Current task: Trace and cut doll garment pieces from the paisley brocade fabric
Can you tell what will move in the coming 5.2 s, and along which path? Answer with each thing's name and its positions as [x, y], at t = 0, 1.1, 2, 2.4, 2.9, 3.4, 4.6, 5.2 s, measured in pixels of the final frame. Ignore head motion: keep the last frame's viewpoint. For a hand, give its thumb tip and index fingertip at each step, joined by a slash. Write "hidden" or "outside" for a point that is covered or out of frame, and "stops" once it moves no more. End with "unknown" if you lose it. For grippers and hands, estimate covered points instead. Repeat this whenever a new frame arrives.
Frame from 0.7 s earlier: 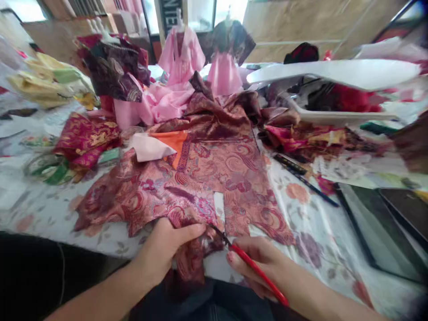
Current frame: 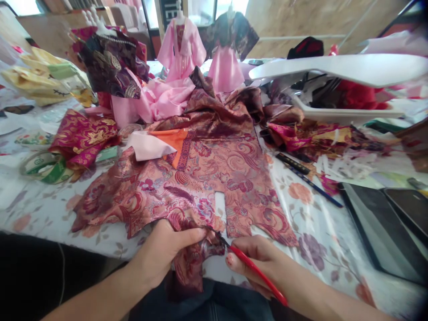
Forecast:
red-handled scissors: [246, 261] [242, 263] [244, 260] [247, 260] [247, 260] [244, 259] [267, 263] [264, 259]
paisley brocade fabric: [191, 181] [190, 182] [190, 182] [190, 182] [190, 182] [190, 183] [201, 178] [203, 177]
left hand: [209, 231]/[209, 224] [209, 233]/[210, 228] [207, 231]/[207, 232] [208, 232]/[207, 233] [209, 232]/[209, 230] [209, 233]/[209, 231] [221, 223]/[215, 222] [221, 229]/[212, 240]
right hand: [221, 252]/[245, 274] [213, 264]/[246, 276] [221, 254]/[247, 277] [223, 252]/[249, 278] [223, 255]/[249, 278] [220, 260]/[244, 275] [245, 256]/[262, 274] [240, 248]/[258, 267]

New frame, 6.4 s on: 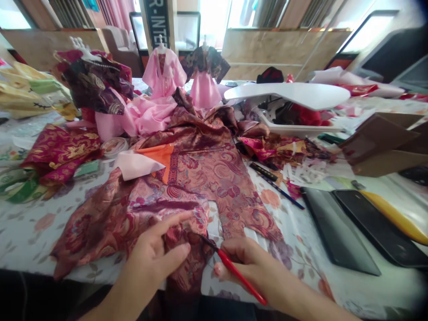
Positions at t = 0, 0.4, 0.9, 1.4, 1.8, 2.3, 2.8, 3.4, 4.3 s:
red-handled scissors: [231, 267] [232, 262] [231, 260] [229, 262] [230, 263] [215, 264] [215, 264] [236, 240] [224, 244]
paisley brocade fabric: [179, 189] [182, 186] [180, 186] [180, 186] [181, 186] [179, 185] [179, 186] [192, 179] [187, 180]
left hand: [193, 249]/[189, 218] [196, 235]/[194, 212] [196, 234]/[195, 208] [195, 236]/[199, 209] [196, 231]/[197, 208] [194, 225]/[195, 205] [197, 222]/[198, 202] [217, 197]/[219, 174] [209, 205]/[211, 185]
right hand: [209, 268]/[233, 274] [209, 267]/[228, 274] [209, 258]/[227, 270] [207, 263]/[227, 275] [209, 260]/[225, 273] [209, 257]/[207, 285] [209, 252]/[208, 288] [230, 220]/[220, 243] [215, 226]/[208, 246]

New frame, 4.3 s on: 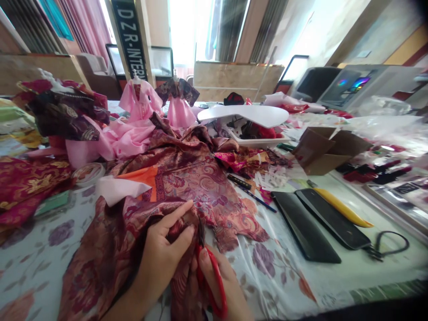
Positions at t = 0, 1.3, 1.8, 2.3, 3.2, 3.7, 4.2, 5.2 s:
red-handled scissors: [208, 263] [205, 271] [206, 267] [206, 270] [203, 272] [204, 271] [204, 270] [204, 267]
left hand: [190, 224]/[191, 203] [191, 225]/[191, 203] [193, 225]/[191, 203] [191, 220]/[194, 211] [193, 225]/[193, 206] stops
right hand: [197, 247]/[193, 270] [193, 254]/[191, 276] [196, 254]/[188, 273] [197, 253]/[198, 283] [200, 254]/[186, 278] [197, 252]/[190, 278] unknown

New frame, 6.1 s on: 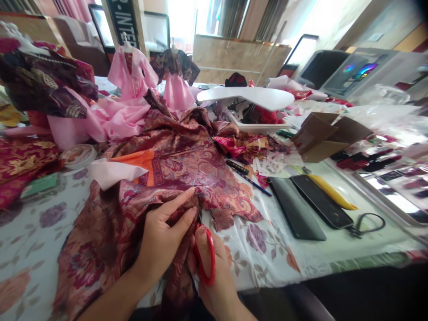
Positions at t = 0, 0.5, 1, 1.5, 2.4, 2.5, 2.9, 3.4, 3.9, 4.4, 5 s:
red-handled scissors: [203, 241] [205, 238] [204, 238] [205, 238] [209, 235] [205, 238] [203, 241] [194, 252] [184, 247] [182, 249] [190, 250]
paisley brocade fabric: [165, 187] [166, 187] [165, 187] [163, 186] [153, 185] [153, 185] [151, 186] stops
left hand: [193, 207]/[193, 188] [192, 208]/[193, 189] [193, 208]/[193, 189] [187, 202]/[187, 183] [167, 215]/[174, 198] [167, 216]/[173, 199] [168, 217]/[172, 197] [169, 215]/[171, 194] stops
right hand: [199, 226]/[194, 250] [198, 221]/[194, 244] [199, 224]/[196, 247] [199, 224]/[197, 249] [190, 235]/[214, 256] [187, 240]/[210, 256] [185, 242]/[205, 264] [184, 236]/[178, 267] [174, 233]/[167, 252] [173, 231]/[169, 255] [177, 231]/[180, 261]

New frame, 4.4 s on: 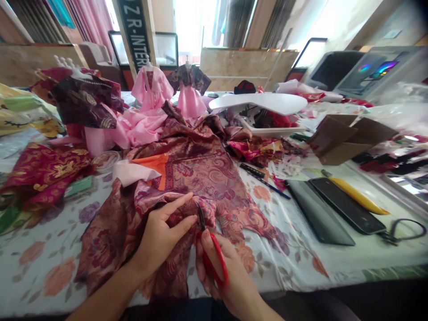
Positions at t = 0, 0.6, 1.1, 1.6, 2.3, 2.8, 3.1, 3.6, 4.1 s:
red-handled scissors: [209, 245] [217, 246] [238, 238] [233, 226] [230, 227] [228, 228] stops
left hand: [194, 214]/[192, 194] [194, 216]/[193, 194] [194, 217]/[194, 195] [191, 220]/[195, 199] [192, 221]/[193, 199] [192, 218]/[196, 206] stops
right hand: [201, 227]/[196, 252] [205, 227]/[207, 258] [219, 240]/[239, 263] [217, 228]/[243, 248] [214, 232]/[237, 247] [212, 233]/[237, 249] [210, 231]/[231, 247] [212, 234]/[230, 242] [211, 238]/[233, 238]

